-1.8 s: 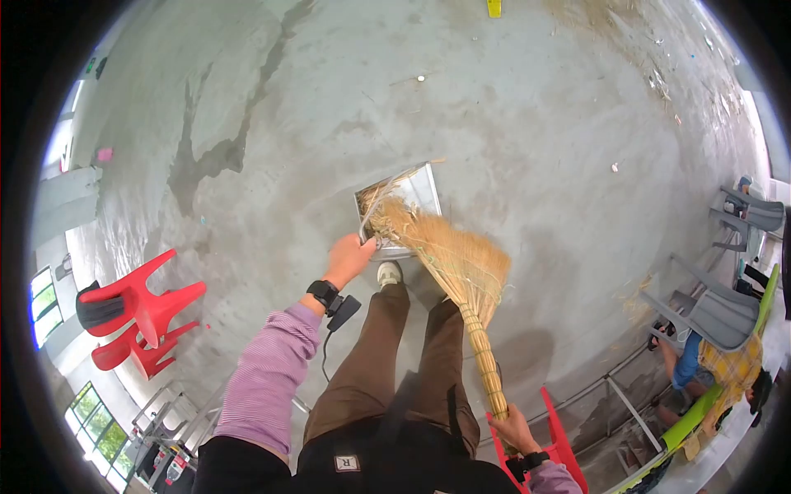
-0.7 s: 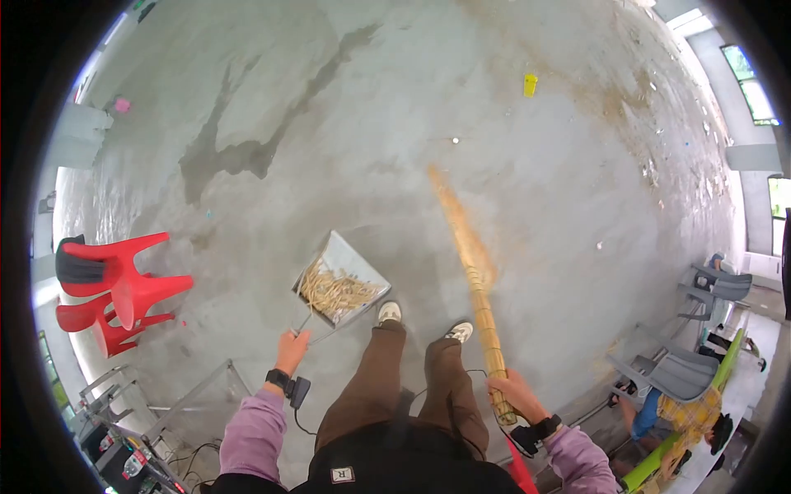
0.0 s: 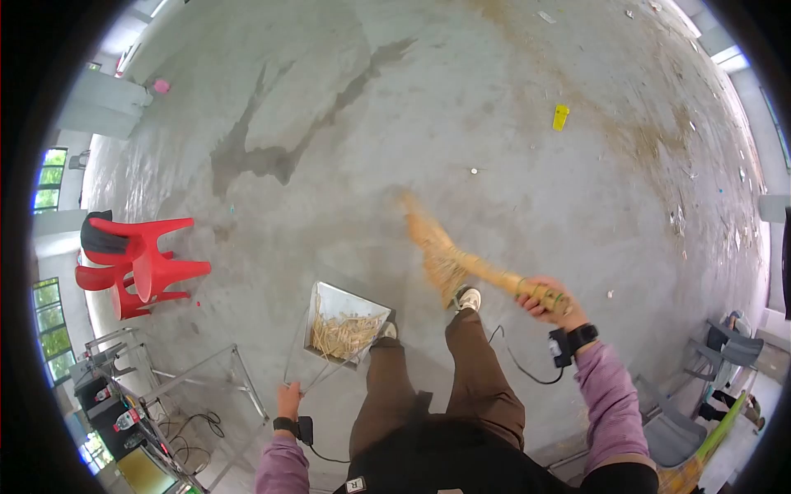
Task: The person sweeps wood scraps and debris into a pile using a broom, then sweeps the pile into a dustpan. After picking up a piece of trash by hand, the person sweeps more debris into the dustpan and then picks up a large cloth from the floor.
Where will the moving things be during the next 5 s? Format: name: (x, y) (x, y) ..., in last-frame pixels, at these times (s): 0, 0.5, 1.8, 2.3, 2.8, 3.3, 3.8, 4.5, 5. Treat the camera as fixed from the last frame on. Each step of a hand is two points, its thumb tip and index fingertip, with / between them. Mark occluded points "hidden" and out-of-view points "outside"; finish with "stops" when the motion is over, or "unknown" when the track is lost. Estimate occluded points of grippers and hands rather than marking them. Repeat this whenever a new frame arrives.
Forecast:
straw broom: (460, 259) (534, 141) (503, 56) (575, 45) (593, 17) outside outside outside outside
metal dustpan with wire handle: (346, 325) (351, 321) (383, 183) (434, 158) (466, 135) (432, 85) (401, 24) (402, 1) outside
left hand: (296, 382)/(299, 390) (290, 395)/(294, 406) (323, 255)/(327, 268) (364, 215)/(361, 225) (415, 181)/(409, 185) (395, 111)/(396, 121) (379, 45)/(380, 53) outside/(377, 3) outside
right hand: (533, 278)/(523, 293) (545, 181)/(541, 191) (549, 86)/(545, 93) (613, 63)/(607, 68) (618, 33)/(614, 38) outside outside outside outside

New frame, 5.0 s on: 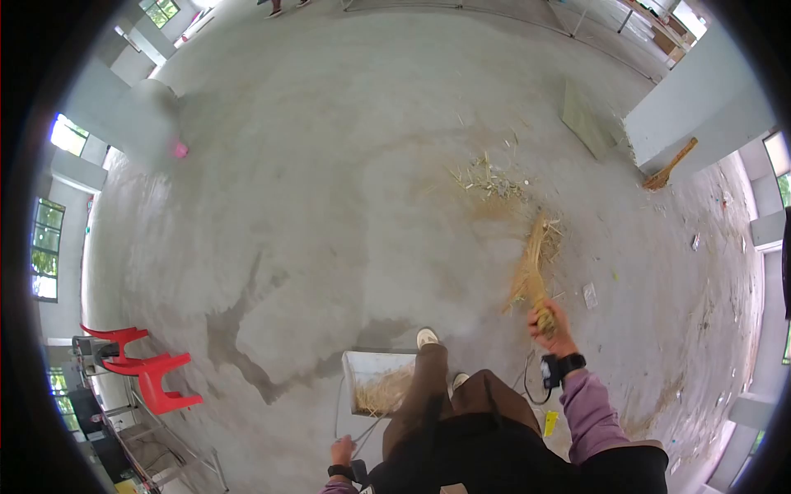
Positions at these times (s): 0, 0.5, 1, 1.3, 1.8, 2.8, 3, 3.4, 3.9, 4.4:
straw broom: (533, 274) (443, 224) (551, 210) (523, 187) (461, 162) (437, 113) (457, 118) (526, 118) (430, 68) (459, 77)
metal dustpan with wire handle: (379, 383) (368, 325) (371, 303) (383, 293) (390, 272) (384, 227) (386, 224) (384, 212) (376, 182) (369, 161)
pile of wood scraps: (501, 193) (501, 193) (526, 188) (532, 177) (532, 177) (532, 177) (532, 177) (542, 165) (541, 192) (541, 192)
left hand: (346, 437)/(352, 444) (324, 389)/(327, 398) (315, 367)/(314, 369) (318, 354)/(321, 363) (328, 322)/(329, 333) (332, 268)/(336, 281) (326, 266)/(329, 277) (324, 254)/(325, 265) (325, 216)/(326, 220) (319, 187)/(318, 197)
right hand: (546, 302)/(538, 309) (485, 242)/(474, 249) (570, 239)/(564, 244) (544, 223)/(539, 231) (491, 171)/(482, 176) (464, 126)/(459, 132) (491, 129)/(485, 132) (548, 133)/(541, 138) (444, 78)/(441, 84) (493, 85)/(486, 89)

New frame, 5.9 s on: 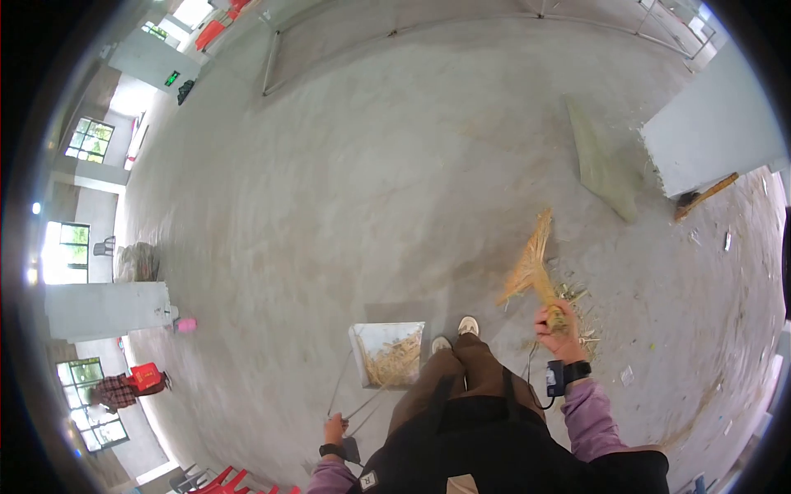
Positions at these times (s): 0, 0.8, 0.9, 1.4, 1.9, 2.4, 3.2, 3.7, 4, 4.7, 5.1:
straw broom: (539, 274) (403, 192) (408, 184) (495, 180) (421, 108) (520, 141) (463, 96) (545, 133) (547, 117) (606, 174) (652, 176)
metal dustpan with wire handle: (388, 354) (377, 315) (375, 310) (362, 262) (366, 217) (384, 182) (385, 141) (383, 150) (405, 128) (503, 77) (548, 72)
left hand: (339, 413)/(343, 418) (331, 368)/(336, 375) (329, 366)/(333, 371) (319, 313)/(324, 322) (306, 264)/(308, 273) (309, 207)/(309, 218) (316, 155)/(314, 165) (326, 152)/(322, 157) (344, 121)/(340, 125) (455, 47)/(452, 51) (506, 43)/(502, 48)
right hand: (555, 301)/(547, 307) (421, 187)/(419, 195) (432, 173)/(428, 181) (494, 170)/(484, 176) (438, 95)/(433, 102) (538, 129)/(529, 131) (489, 82)/(480, 84) (545, 109)/(539, 112) (570, 105)/(561, 105) (630, 151)/(624, 149) (670, 145)/(663, 144)

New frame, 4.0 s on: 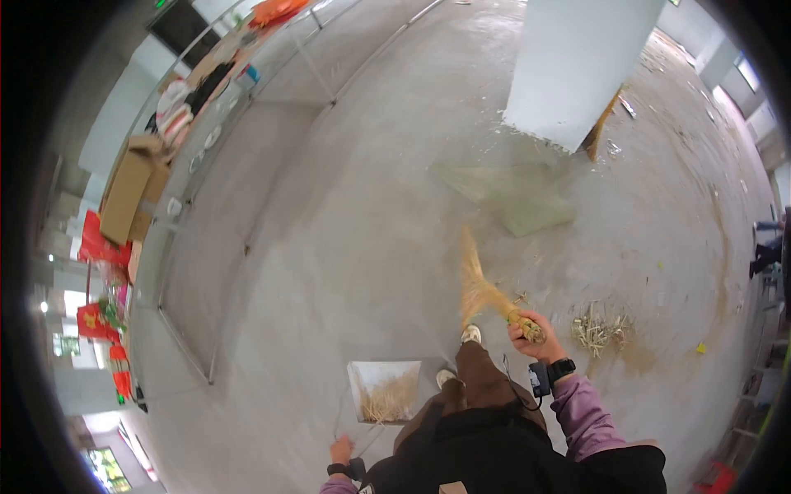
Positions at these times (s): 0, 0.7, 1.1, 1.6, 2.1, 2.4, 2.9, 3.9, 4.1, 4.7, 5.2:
straw broom: (488, 294) (564, 296) (595, 248) (618, 192) (603, 174) (605, 161) (609, 154) (607, 163) stops
metal dustpan with wire handle: (384, 391) (407, 273) (428, 208) (436, 179) (449, 190) (450, 194) (452, 191) (449, 198) (444, 209) (448, 187) (444, 169)
large olive-green cloth: (513, 195) (513, 195) (513, 195) (513, 195) (513, 195) (513, 195) (513, 195) (513, 195) (503, 191) (487, 172) (489, 123)
left hand: (346, 438)/(347, 443) (344, 299)/(347, 308) (371, 230)/(373, 240) (391, 198)/(390, 210) (405, 207)/(406, 217) (402, 211)/(403, 220) (404, 206)/(403, 214) (412, 193)/(411, 195) (403, 196)/(404, 201) (411, 190)/(412, 190) (403, 185)/(401, 194)
right hand: (525, 312)/(518, 319) (597, 288)/(592, 297) (615, 217)/(609, 225) (626, 146)/(622, 147) (621, 111)/(617, 111) (619, 95)/(615, 94) (615, 89)/(606, 91) (535, 190)/(536, 201) (535, 192)/(536, 198) (512, 172)/(512, 173) (494, 130)/(495, 128)

